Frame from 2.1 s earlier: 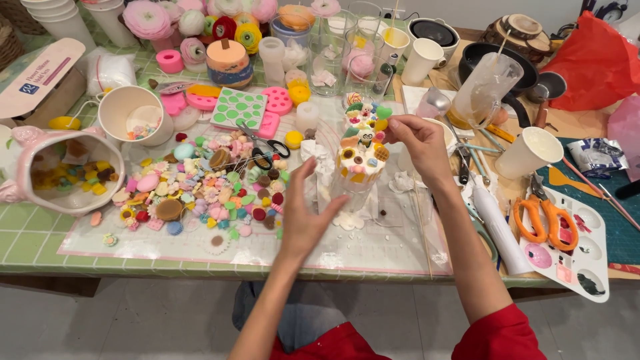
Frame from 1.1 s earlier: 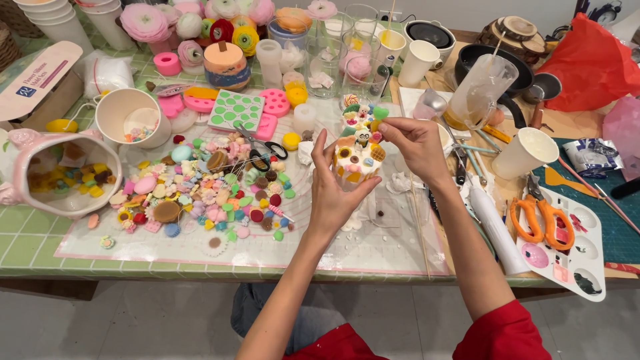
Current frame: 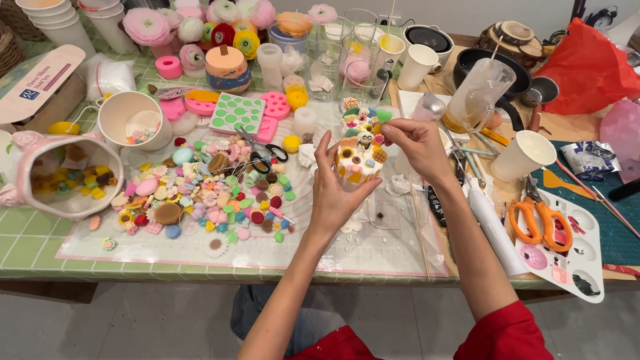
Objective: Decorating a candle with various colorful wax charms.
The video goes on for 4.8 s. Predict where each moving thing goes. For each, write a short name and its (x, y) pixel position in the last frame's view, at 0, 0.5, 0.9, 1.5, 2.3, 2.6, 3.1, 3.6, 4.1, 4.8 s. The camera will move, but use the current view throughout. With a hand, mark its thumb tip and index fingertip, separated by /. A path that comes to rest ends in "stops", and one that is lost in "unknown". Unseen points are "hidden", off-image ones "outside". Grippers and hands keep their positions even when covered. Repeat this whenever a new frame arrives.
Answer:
round dark red wax charm: (257, 217) (257, 217) (257, 217) (257, 217) (242, 218) (246, 211) (346, 109) (361, 119) stops
left hand: (379, 180)/(328, 130) (378, 181)/(328, 131) (381, 181)/(332, 130) (369, 184)/(317, 131) (250, 226)/(250, 204) (248, 220)/(249, 211) (344, 110)/(345, 106) (356, 120)/(357, 117) stops
right hand: (385, 128)/(378, 128) (384, 130)/(377, 127) (395, 123)/(381, 129) (414, 125)/(397, 123) (355, 233)/(352, 228) (366, 232)/(362, 230) (375, 229)/(369, 228) stops

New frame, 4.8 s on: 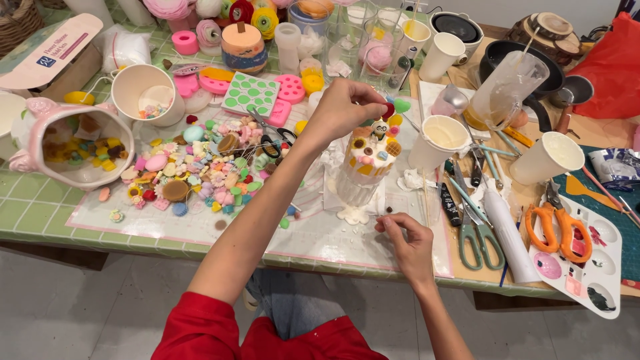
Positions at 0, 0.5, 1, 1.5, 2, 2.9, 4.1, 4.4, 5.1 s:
round dark red wax charm: (388, 110) (387, 110) (385, 110) (384, 110) (386, 111) (263, 118) (188, 226) (219, 207) (257, 196)
left hand: (382, 110)/(382, 107) (381, 110)/(383, 107) (380, 111)/(382, 107) (378, 111)/(381, 107) (380, 112)/(382, 107) (257, 116)/(262, 113) (175, 233)/(180, 220) (204, 213)/(207, 200) (249, 202)/(247, 189)
right hand: (385, 221)/(379, 221) (385, 222)/(378, 222) (386, 221)/(379, 222) (385, 221)/(378, 222) (385, 221)/(378, 222) (381, 223)/(377, 220) (265, 197)/(259, 188) (277, 194)/(264, 187) (290, 193)/(275, 190)

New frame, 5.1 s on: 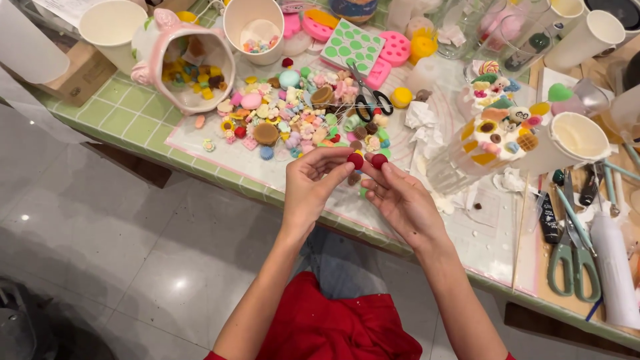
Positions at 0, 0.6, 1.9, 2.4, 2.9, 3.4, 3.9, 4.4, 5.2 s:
orange-handled scissors: outside outside outside outside outside outside outside (546, 253) (418, 214)
round dark red wax charm: (355, 161) (367, 159) (332, 140) stops
round dark red wax charm: (379, 161) (379, 157) (350, 150) stops
left hand: (351, 166)/(351, 151) (363, 166)/(362, 150) (302, 108)/(296, 107) (303, 54)/(300, 56) (315, 116)/(312, 113) (301, 119)/(299, 116) (324, 119)/(321, 115) (292, 111)/(289, 107) (336, 76)/(335, 71)
right hand: (390, 166)/(372, 159) (389, 165)/(374, 156) (457, 212)/(447, 203) (468, 228)/(459, 217) outside outside outside (572, 314)/(515, 227) (411, 228)/(395, 198)

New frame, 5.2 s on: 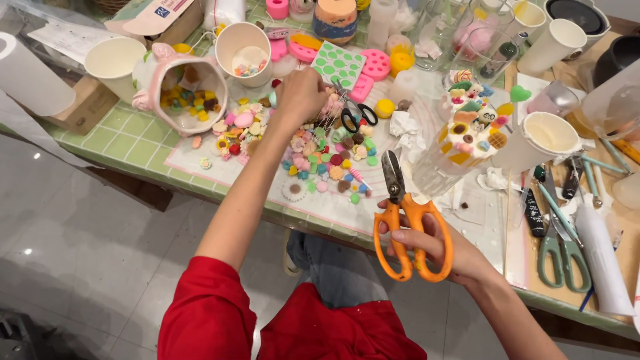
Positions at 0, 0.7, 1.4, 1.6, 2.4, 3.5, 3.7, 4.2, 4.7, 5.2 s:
orange-handled scissors: (406, 220) (367, 152) (360, 136) (359, 139) (558, 278) outside outside outside (578, 282) (585, 279)
thin metal wire: hidden hidden hidden hidden (457, 71) hidden hidden hidden (546, 216) (545, 210)
left hand: (321, 94)/(319, 90) (335, 93)/(329, 90) (325, 102)/(323, 94) (327, 103)/(324, 93) (449, 75)/(446, 75) (447, 203)/(444, 204) (495, 226)/(491, 222) (529, 231)/(520, 227) (530, 219)/(517, 215) (528, 219)/(515, 215)
right hand: (395, 233)/(381, 205) (377, 134)/(345, 143) (362, 115)/(344, 144) (354, 117)/(345, 146) (535, 284)/(529, 243) (561, 242)/(567, 226) outside outside (582, 273)/(527, 265) (577, 268)/(539, 281)

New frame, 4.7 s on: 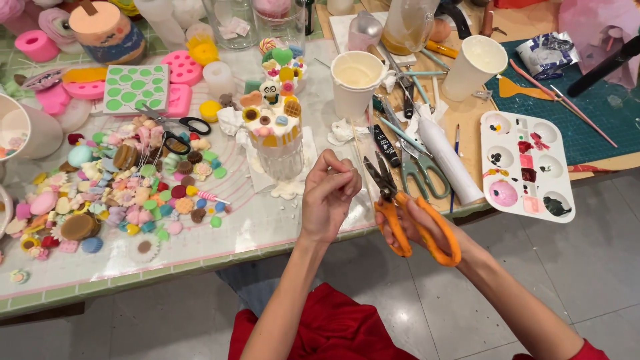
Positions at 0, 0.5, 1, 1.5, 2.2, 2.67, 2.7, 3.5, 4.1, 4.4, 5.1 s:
orange-handled scissors: (402, 212) (399, 211) (397, 209) (393, 207) (401, 218) (422, 220) (433, 217) (483, 153) stops
round dark red wax charm: (163, 186) (163, 186) (163, 186) (163, 186) (163, 186) (163, 186) (163, 186) (163, 186) (163, 186) (163, 186) (180, 224)
thin metal wire: (358, 165) (358, 158) (351, 165) (354, 156) (364, 177) (372, 180) (373, 181) (390, 188) hidden hidden (220, 239)
left hand: (347, 174)/(336, 175) (349, 173)/(338, 174) (341, 170)/(330, 172) (349, 172)/(339, 175) (356, 181)/(344, 184) (350, 180)/(339, 182) (348, 180)/(338, 181) (382, 188)/(382, 186) (207, 228)/(211, 217) (181, 225)/(186, 210) (172, 233)/(171, 211)
right hand: (410, 199)/(377, 208) (398, 200)/(385, 222) (405, 193)/(378, 221) (390, 190)/(378, 219) (412, 193)/(381, 230) (418, 208)/(400, 212) (415, 214)/(408, 210) (403, 197)/(398, 170) (274, 237)/(263, 229) (232, 239)/(225, 243) (231, 241)/(228, 243)

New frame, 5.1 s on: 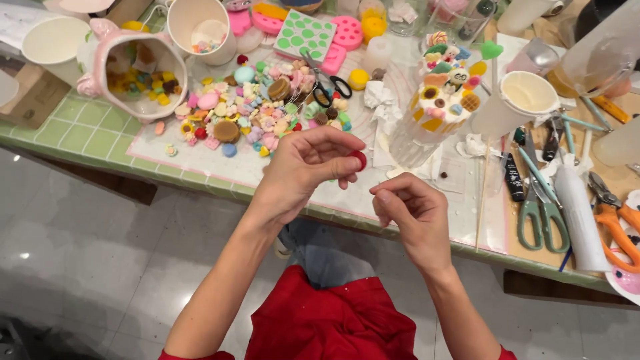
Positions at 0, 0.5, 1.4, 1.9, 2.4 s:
round dark red wax charm: (358, 160) (355, 158) (365, 145) stops
thin metal wire: (370, 188) (367, 179) (372, 160) stops
left hand: (355, 164)/(358, 146) (352, 170)/(361, 145) (352, 146)/(355, 132) (357, 145)/(361, 132) (358, 143)/(360, 131)
right hand: (380, 194)/(373, 194) (378, 188)/(371, 187) (376, 172)/(371, 172) (380, 170)/(375, 170) (379, 169)/(376, 169)

